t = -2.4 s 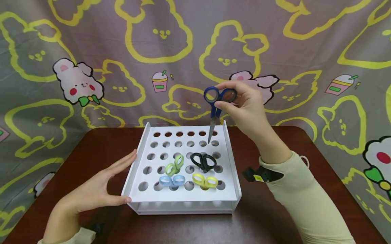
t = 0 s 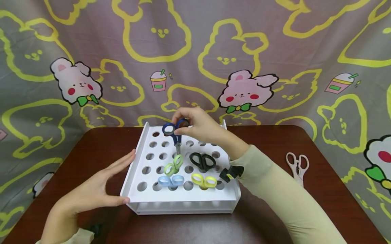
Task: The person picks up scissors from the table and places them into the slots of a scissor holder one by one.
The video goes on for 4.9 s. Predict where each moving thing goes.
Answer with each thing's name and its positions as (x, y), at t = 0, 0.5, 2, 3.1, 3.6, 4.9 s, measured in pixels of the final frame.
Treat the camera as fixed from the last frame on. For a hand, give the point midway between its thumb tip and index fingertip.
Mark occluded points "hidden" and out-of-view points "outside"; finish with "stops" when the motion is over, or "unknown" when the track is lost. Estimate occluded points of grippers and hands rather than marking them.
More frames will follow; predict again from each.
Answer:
navy blue scissors: (177, 136) (177, 142) (174, 150) stops
right hand: (172, 130) (174, 138) (175, 140) (208, 122) (229, 129) (286, 156)

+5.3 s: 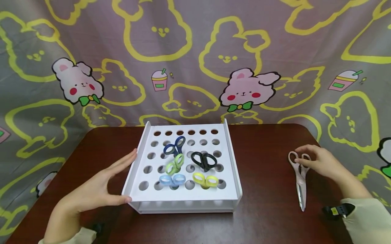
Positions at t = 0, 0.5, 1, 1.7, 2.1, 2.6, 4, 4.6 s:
pale pink scissors: (300, 177) (300, 177) (300, 177) (298, 177) (297, 176) (299, 177) (294, 178) (291, 176)
right hand: (296, 157) (297, 161) (292, 160) (284, 161) (283, 160) (282, 160) (281, 156) (280, 153)

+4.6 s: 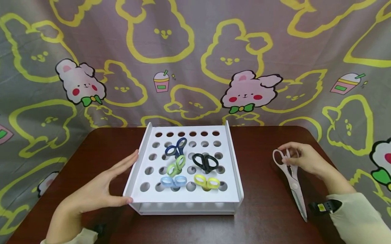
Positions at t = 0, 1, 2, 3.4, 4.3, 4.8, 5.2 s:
pale pink scissors: (293, 179) (280, 162) (269, 142) (232, 125) (217, 131) (208, 140) (206, 143)
right hand: (281, 156) (279, 136) (281, 110) (247, 96) (225, 106) (212, 118) (209, 126)

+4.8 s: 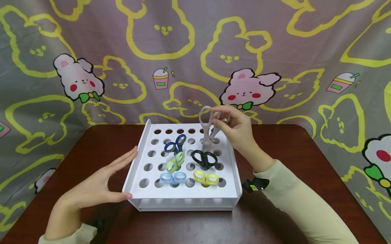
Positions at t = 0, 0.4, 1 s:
right hand: (212, 116) (208, 123) (205, 127)

